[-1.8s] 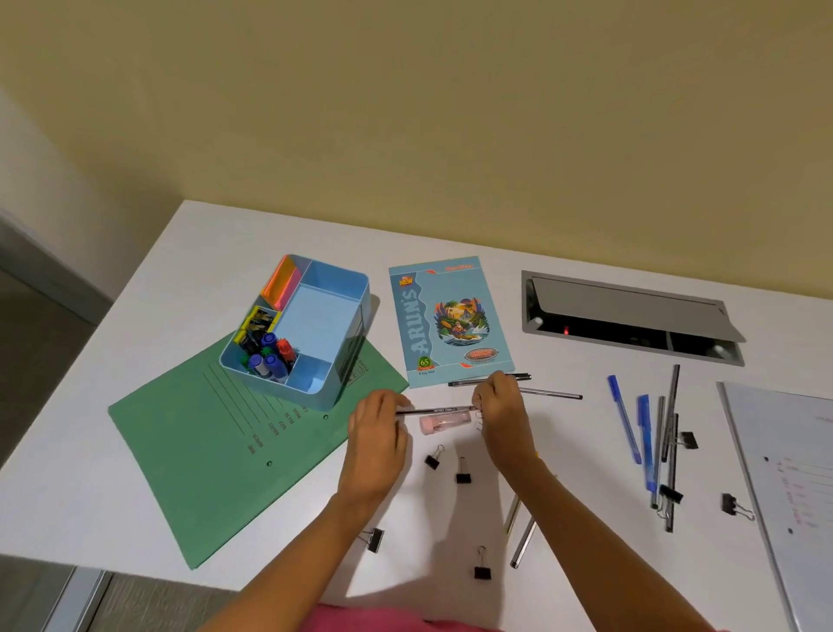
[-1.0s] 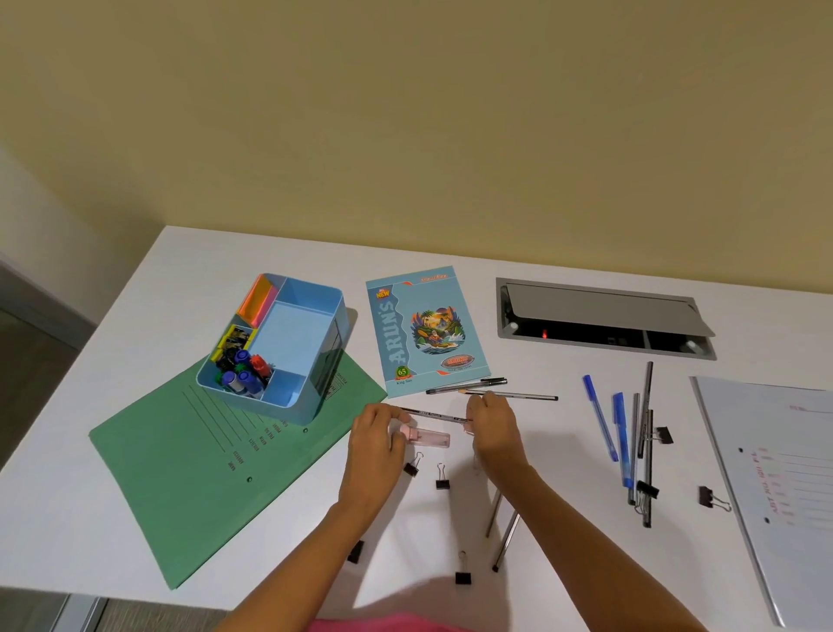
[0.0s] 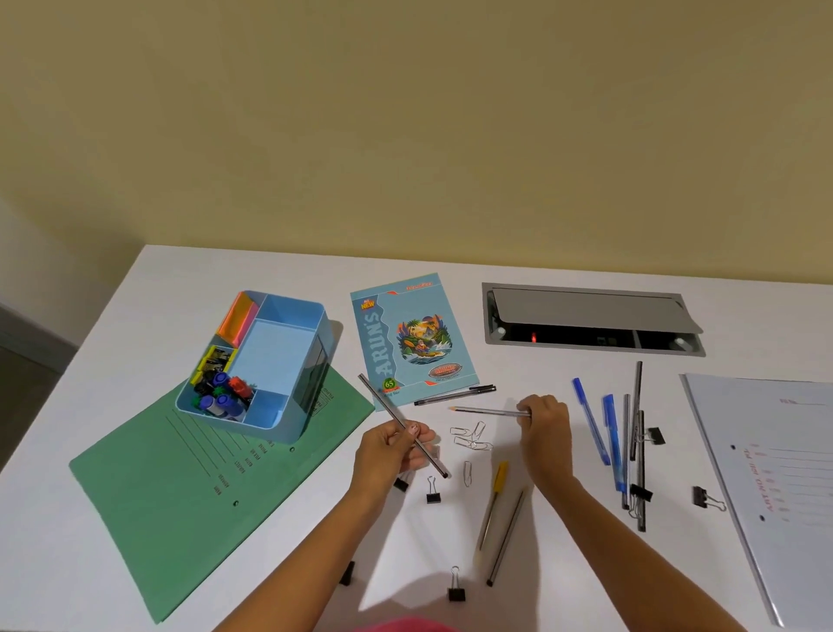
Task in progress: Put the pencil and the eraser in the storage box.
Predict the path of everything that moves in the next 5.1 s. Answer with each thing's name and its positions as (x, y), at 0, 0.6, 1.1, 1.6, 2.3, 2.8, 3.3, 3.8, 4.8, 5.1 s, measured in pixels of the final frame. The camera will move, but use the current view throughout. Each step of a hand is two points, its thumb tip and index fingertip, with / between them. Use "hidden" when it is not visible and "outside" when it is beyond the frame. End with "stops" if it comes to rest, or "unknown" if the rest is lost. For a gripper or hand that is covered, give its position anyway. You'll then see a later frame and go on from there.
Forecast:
striped pencil: (404, 425) (433, 431) (430, 455) (454, 474) (513, 501) (508, 488) (536, 460) (516, 445) hidden hidden
striped pencil: (495, 412) (452, 424) (438, 456) (465, 481) hidden hidden hidden hidden hidden hidden
striped pencil: (506, 536) (506, 536) (506, 536) (526, 538) (535, 507) hidden hidden hidden hidden hidden
striped pencil: (642, 469) (642, 469) (642, 469) (642, 469) (644, 459) (646, 451) (566, 460) (534, 450) hidden hidden
striped pencil: (635, 410) (635, 410) (635, 410) (635, 410) (635, 410) (635, 410) (635, 410) (635, 410) (637, 407) (588, 413)
left hand: (415, 426)/(428, 431) (447, 437)/(455, 435) (443, 455)/(455, 464) (465, 476)/(476, 484) (525, 506)/(540, 517) (519, 493)/(538, 501) (548, 459)/(561, 467) (530, 448)/(542, 450) stops
right hand: (522, 424)/(521, 413) (472, 453)/(468, 450) (520, 501)/(525, 509) (519, 519)/(523, 540) (626, 466)/(622, 465) (651, 473)/(657, 481) (566, 460)/(569, 464) (618, 434)/(610, 427) (634, 423)/(645, 438) (578, 433)/(590, 455)

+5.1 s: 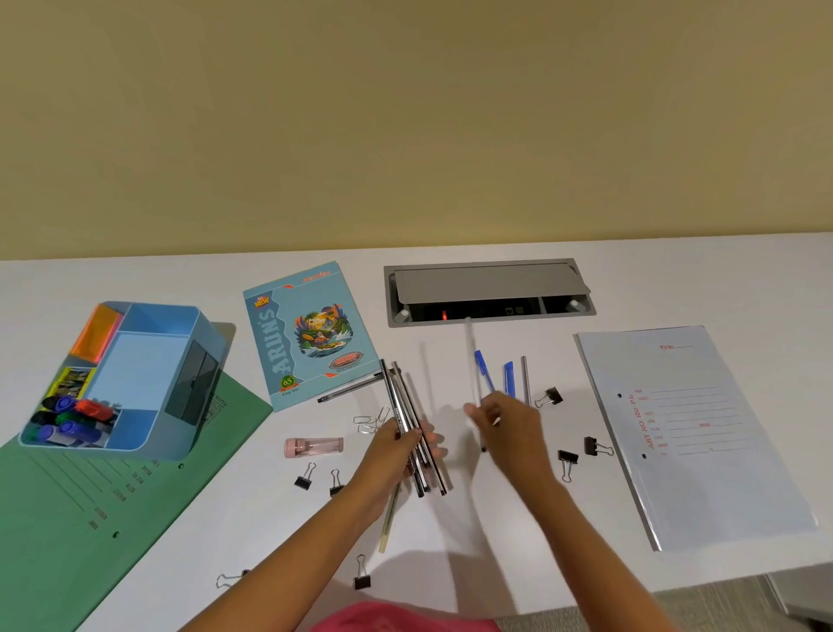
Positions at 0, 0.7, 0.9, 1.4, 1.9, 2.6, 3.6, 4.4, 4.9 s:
striped pencil: (526, 384) (526, 384) (529, 397) (395, 448) hidden hidden hidden hidden hidden
bunch of striped pencils: (411, 427) (395, 432) (395, 437) (391, 439) (362, 428) (354, 413) (180, 452) (137, 464) (111, 451)
left hand: (417, 431)/(430, 428) (405, 429)/(417, 433) (406, 435)/(416, 437) (402, 454)/(413, 431) (369, 415)/(380, 420) (359, 447)/(370, 432) (227, 460)/(206, 499) (199, 466)/(186, 497) (168, 443)/(122, 484)
right hand: (468, 404)/(481, 425) (538, 410)/(544, 409) (540, 420)/(543, 422) (407, 455)/(415, 453) (429, 452)/(416, 453) (338, 399)/(347, 375) (150, 455)/(142, 440) (109, 436)/(108, 412) (95, 422)/(88, 431)

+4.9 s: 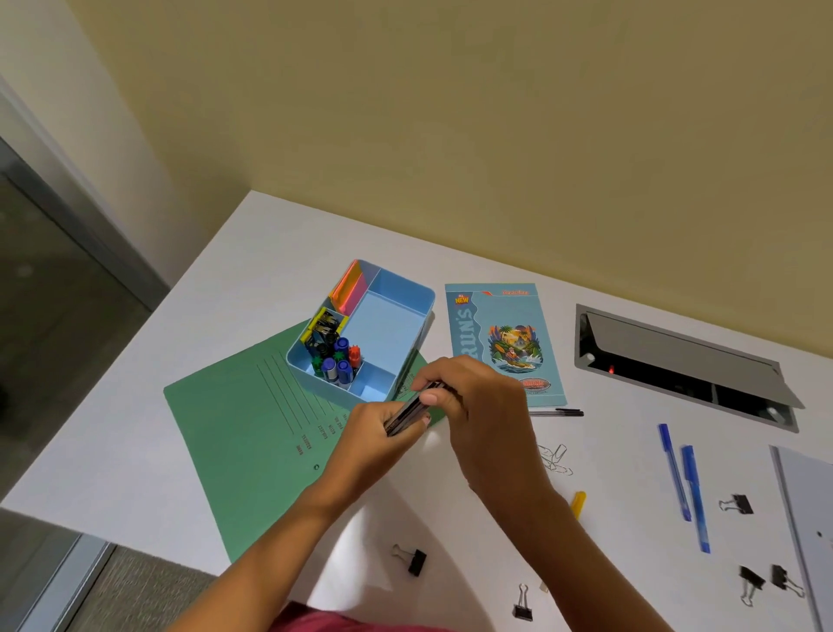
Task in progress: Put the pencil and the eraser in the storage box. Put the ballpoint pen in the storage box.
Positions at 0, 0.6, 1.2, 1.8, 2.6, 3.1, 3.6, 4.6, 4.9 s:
bunch of striped pencils: (411, 409) (391, 359) (383, 374) (391, 362) stops
pink tube eraser: (479, 451) (479, 451) (479, 451) (479, 451) (414, 380) (371, 388) stops
yellow pen: (577, 506) (577, 506) (577, 506) (577, 506) (577, 506) (577, 506) (577, 506) (578, 523) (584, 523)
left hand: (425, 413)/(395, 438) (349, 407)/(359, 414) (353, 412)/(370, 420) (375, 445)/(389, 452) (368, 438)/(386, 442) (367, 437)/(382, 448) (365, 441)/(381, 453) (455, 495)/(473, 505) (497, 510)/(516, 521)
right hand: (427, 383)/(419, 388) (426, 328)/(412, 328) (399, 353)/(384, 337) (485, 424)/(480, 413) (403, 393)/(418, 368) (365, 395)/(371, 390) (358, 404)/(370, 392) (558, 532)/(572, 521) (571, 520)/(578, 524)

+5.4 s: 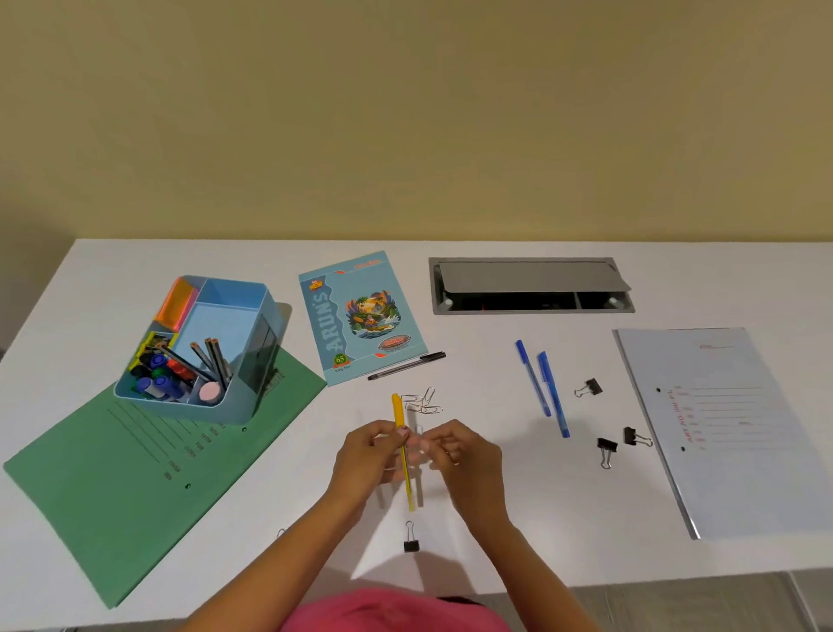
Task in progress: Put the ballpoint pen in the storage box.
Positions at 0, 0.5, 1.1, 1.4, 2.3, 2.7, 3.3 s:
yellow pen: (404, 451) (420, 447) (437, 434) (431, 440) (396, 437) (359, 439) (308, 431)
blue ballpoint pen: (553, 394) (555, 387) (424, 409) (422, 422) (401, 426) (371, 423) (332, 419)
blue ballpoint pen: (532, 378) (532, 378) (532, 378) (532, 378) (407, 422) (379, 423) (346, 421)
black ballpoint pen: (406, 365) (406, 365) (406, 365) (406, 365) (406, 365) (406, 365) (386, 384)
left hand: (405, 430)/(412, 437) (413, 428)/(427, 435) (429, 419)/(441, 420) (430, 421)/(437, 420) (404, 421)/(414, 423) (372, 417)/(382, 424) (338, 415)/(349, 419)
right hand: (426, 444)/(425, 446) (567, 420)/(568, 422) (448, 451)/(448, 447) (488, 421)/(482, 421) (428, 463)/(427, 461) (414, 394)/(408, 384) (392, 390)/(392, 379)

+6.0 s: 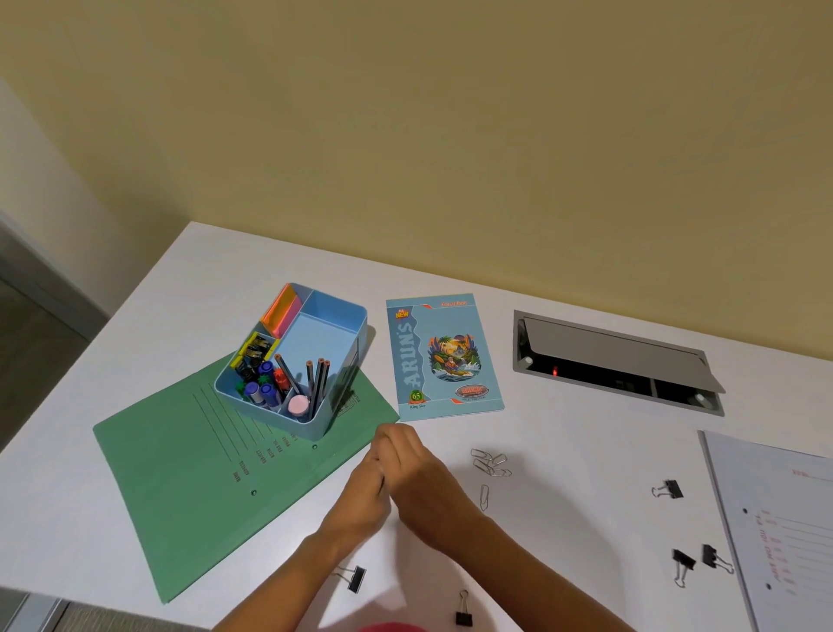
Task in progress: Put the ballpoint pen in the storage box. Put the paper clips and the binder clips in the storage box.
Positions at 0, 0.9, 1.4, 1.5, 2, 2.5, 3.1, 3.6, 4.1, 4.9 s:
blue ballpoint pen: hidden (392, 398) (357, 305) (355, 314) (363, 319) (371, 323) stops
blue ballpoint pen: hidden (394, 394) (358, 303) (356, 313) (367, 321) (377, 328) stops
black ballpoint pen: hidden (400, 401) hidden hidden hidden hidden (382, 333) stops
blue storage box: (293, 358) (293, 358) (293, 358) (293, 358) (293, 358) (294, 359) (306, 355) stops
green folder: (228, 463) (228, 463) (228, 463) (228, 463) (228, 463) (228, 463) (227, 425) (232, 403) (233, 417) (233, 417)
clear plastic drawer: (344, 379) (344, 379) (344, 379) (344, 379) (344, 379) (344, 379) (344, 379) (337, 388) (350, 400) (351, 403)
left hand: (384, 473)/(401, 472) (365, 418)/(373, 393) (337, 415)/(357, 412) (336, 418)/(357, 417) (312, 415)/(339, 442) (284, 409)/(250, 396) (269, 398)/(253, 376) (261, 391)/(251, 367) (256, 391)/(248, 380) (398, 497)/(408, 503)
right hand: (393, 461)/(375, 452) (439, 377)/(425, 380) (384, 306)/(367, 296) (385, 316)/(361, 311) (361, 318)/(353, 314) (370, 336)/(360, 324) (351, 406)/(346, 397) (330, 407)/(332, 391) (348, 435)/(350, 418) (510, 471)/(497, 452)

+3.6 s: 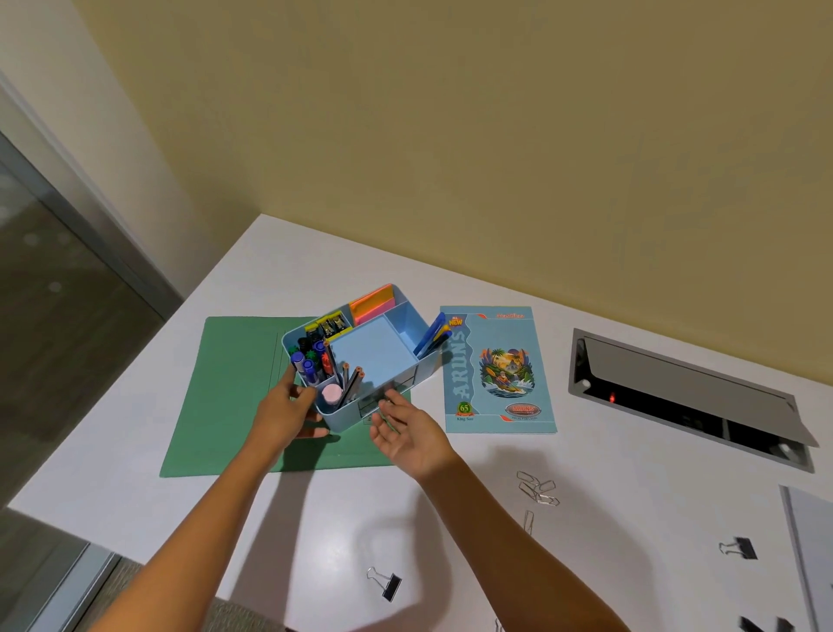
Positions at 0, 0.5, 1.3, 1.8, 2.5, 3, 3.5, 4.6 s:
clear plastic drawer: (388, 392) (400, 405) stops
silver paper clip: (547, 486) (547, 486) (547, 486) (546, 490) (586, 512) hidden hidden hidden
left hand: (315, 387)/(308, 361) (312, 386)/(303, 373) (441, 512)/(451, 520) (480, 521)/(480, 536) (506, 478)/(511, 481) (526, 482)/(544, 457) (521, 488)/(535, 474) (532, 483)/(515, 466)
right hand: (380, 410)/(382, 394) (395, 440)/(397, 423) (558, 500)/(547, 478) (557, 508)/(560, 488) (592, 522)/(588, 507) (554, 510)/(562, 499) (557, 506)/(559, 515) (538, 510)/(539, 512)

